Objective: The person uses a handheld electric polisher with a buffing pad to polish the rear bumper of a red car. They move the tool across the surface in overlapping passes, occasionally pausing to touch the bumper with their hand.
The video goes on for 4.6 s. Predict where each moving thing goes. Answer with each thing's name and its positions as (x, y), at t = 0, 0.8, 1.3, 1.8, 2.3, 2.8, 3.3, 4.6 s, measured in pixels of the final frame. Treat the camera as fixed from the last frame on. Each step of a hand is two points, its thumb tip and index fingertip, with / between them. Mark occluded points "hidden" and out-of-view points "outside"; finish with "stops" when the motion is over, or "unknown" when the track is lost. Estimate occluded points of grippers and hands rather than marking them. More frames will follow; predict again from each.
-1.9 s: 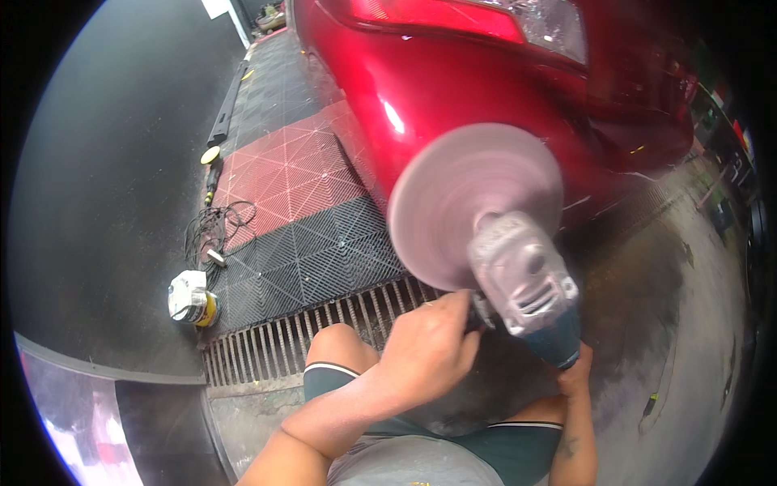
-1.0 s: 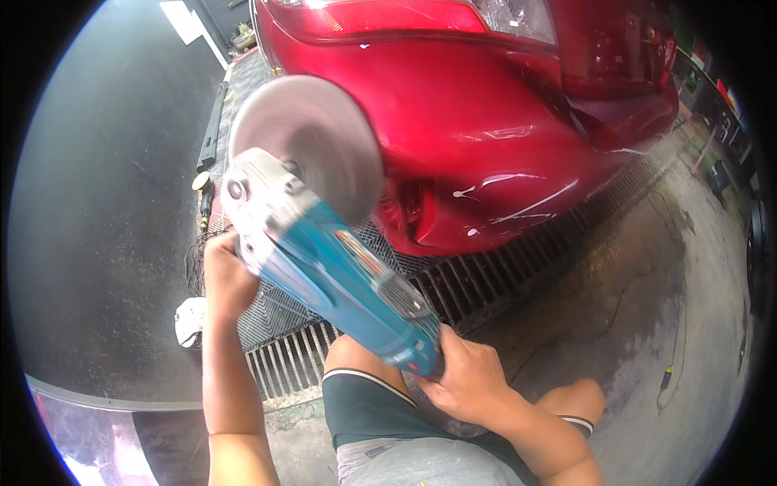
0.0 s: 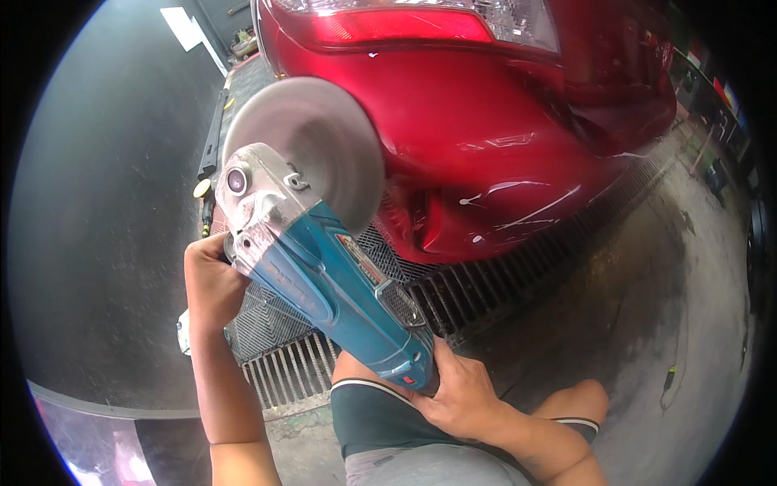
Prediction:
teal electric polisher with buffing pad: (303, 231) (405, 296) (380, 302) (379, 271) (396, 305) (530, 252) (427, 261) (400, 157)
left hand: (264, 246)/(260, 250) (367, 332)/(366, 312) (354, 320)/(345, 316) (341, 301)/(336, 284) (364, 323)/(358, 321) (459, 309)/(465, 271) (444, 391)/(462, 319) (371, 191)/(471, 155)
right hand: (405, 396)/(425, 342) (477, 400)/(494, 349) (474, 409)/(486, 350) (478, 393)/(495, 329) (485, 397)/(497, 341) (498, 400)/(513, 366) (454, 416)/(477, 370) (593, 334)/(547, 253)

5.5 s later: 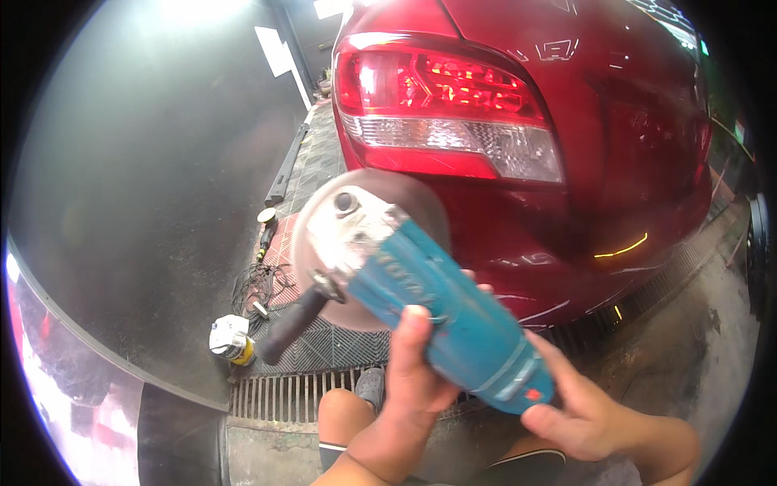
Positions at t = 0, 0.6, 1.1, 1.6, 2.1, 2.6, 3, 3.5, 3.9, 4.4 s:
teal electric polisher with buffing pad: (388, 267) (305, 212) (421, 296) (469, 295) (374, 302) (518, 334) (377, 325) (522, 342) (398, 333) (516, 343)
left hand: (398, 306)/(458, 273) (268, 220)/(326, 188) (416, 344)/(473, 297) (504, 362)/(525, 321) (358, 358)/(409, 295) (541, 421)/(545, 374) (372, 393)/(405, 320) (526, 430)/(536, 377) (417, 412)/(443, 341) (514, 424)/(529, 375)
right hand: (523, 423)/(526, 334) (357, 348)/(389, 252) (501, 474)/(537, 372) (522, 475)/(565, 389) (464, 464)/(492, 370) (544, 465)/(547, 426) (443, 450)/(470, 386) (475, 451)/(507, 420) (442, 437)/(469, 382) (486, 430)/(515, 404)

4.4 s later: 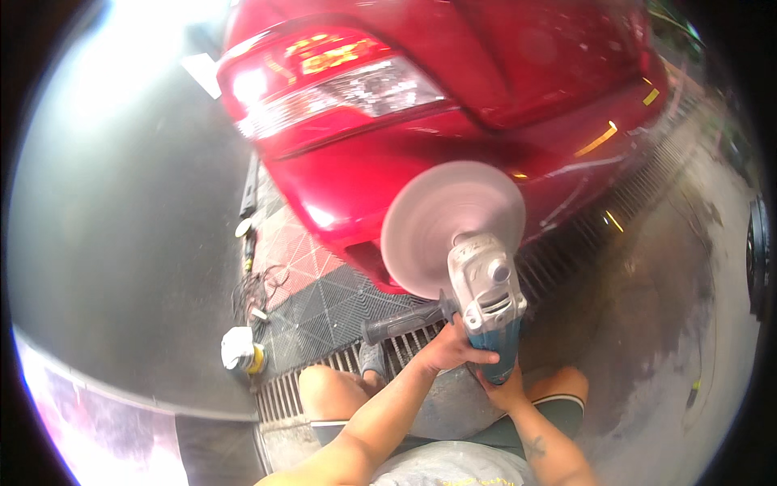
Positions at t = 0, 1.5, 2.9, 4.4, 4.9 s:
teal electric polisher with buffing pad: (477, 277) (395, 257) (282, 228) (260, 215) (355, 306)
left hand: (495, 361)/(498, 306) (421, 335)/(446, 278) (254, 289)/(302, 244) (247, 246)/(282, 205) (322, 355)/(360, 318)
right hand: (478, 374)/(500, 339) (484, 394)/(492, 331) (295, 361)/(332, 318) (285, 298)/(307, 254) (389, 400)/(403, 363)

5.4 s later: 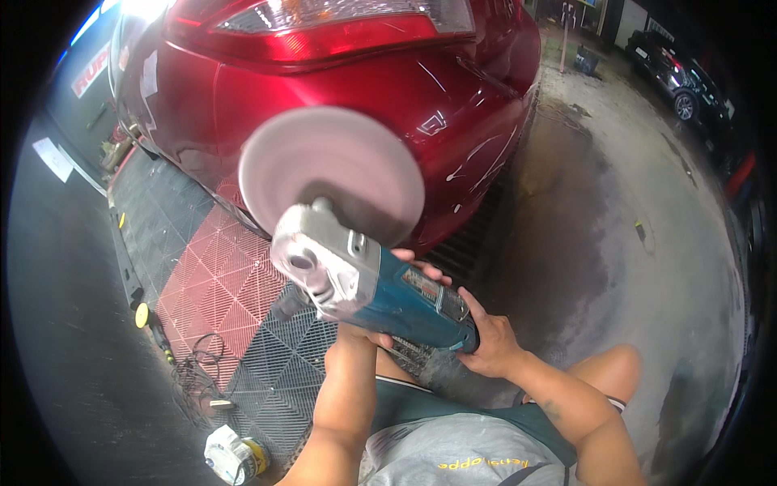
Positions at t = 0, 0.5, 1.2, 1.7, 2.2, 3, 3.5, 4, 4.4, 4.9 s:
teal electric polisher with buffing pad: (352, 261) (370, 288) (414, 249) (498, 165) (405, 259) (379, 291) (359, 299) (458, 202) (513, 158) (401, 257)
left hand: (389, 349)/(406, 250) (431, 351)/(423, 265) (504, 301)/(478, 232) (568, 218)/(546, 195) (484, 331)/(448, 236) (446, 352)/(437, 270) (427, 355)/(410, 270) (544, 270)/(508, 223) (580, 215)/(554, 187) (489, 330)/(455, 244)
right hand: (457, 352)/(459, 289) (475, 328)/(461, 275) (478, 300)/(477, 249) (527, 281)/(518, 242) (499, 341)/(494, 263) (470, 343)/(466, 281) (451, 352)/(440, 285) (514, 326)/(512, 259) (576, 265)/(540, 252) (512, 336)/(491, 263)

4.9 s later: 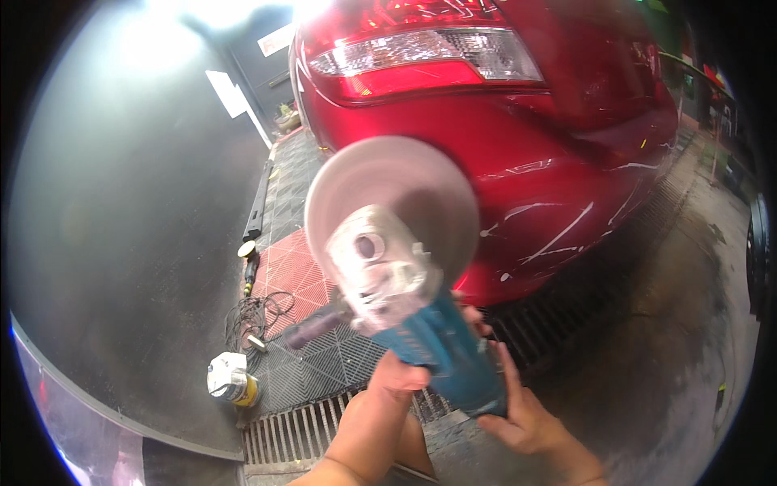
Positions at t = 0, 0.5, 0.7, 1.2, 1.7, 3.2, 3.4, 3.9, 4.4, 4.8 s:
teal electric polisher with buffing pad: (398, 277) (369, 294) (385, 291) (388, 289) (375, 300) (556, 295) (523, 306) (578, 292) (554, 300) (546, 292)
left hand: (422, 382)/(456, 292) (371, 372)/(416, 299) (391, 379)/(435, 304) (397, 380)/(444, 301) (381, 380)/(419, 308) (518, 350)/(510, 328) (504, 350)/(494, 341) (561, 349)/(550, 331) (528, 362)/(515, 343) (525, 359)/(514, 340)
right hand: (476, 425)/(506, 341) (436, 413)/(468, 343) (446, 414)/(477, 347) (452, 412)/(485, 343) (439, 412)/(467, 347) (572, 370)/(599, 300) (587, 364)/(587, 288) (665, 346)/(659, 310) (658, 358)/(652, 322) (668, 343)/(657, 306)

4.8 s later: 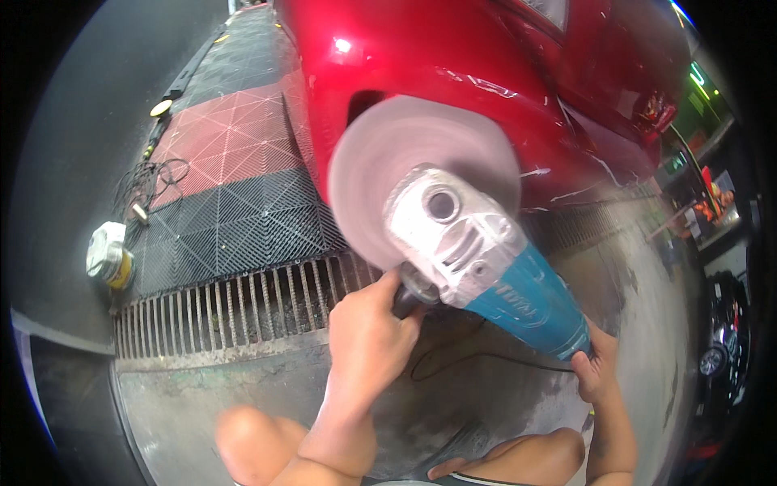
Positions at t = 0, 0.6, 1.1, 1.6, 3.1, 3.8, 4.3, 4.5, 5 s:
teal electric polisher with buffing pad: (461, 237) (495, 234) (444, 227) (437, 264) (453, 227) (486, 235) (411, 233) (384, 200) (348, 226)
left hand: (414, 304)/(408, 276) (456, 296)/(444, 272) (390, 287)/(380, 260) (411, 308)/(400, 288) (406, 286)/(395, 264) (440, 296)/(435, 270) (383, 283)/(370, 259) (357, 258)/(345, 235) (325, 263)/(318, 251)
right hand: (578, 354)/(573, 310) (578, 348)/(569, 315) (545, 355)/(547, 313) (544, 365)/(562, 318) (551, 349)/(552, 309) (560, 345)/(558, 312) (532, 338)/(543, 289) (514, 324)/(529, 271) (479, 323)/(497, 268)

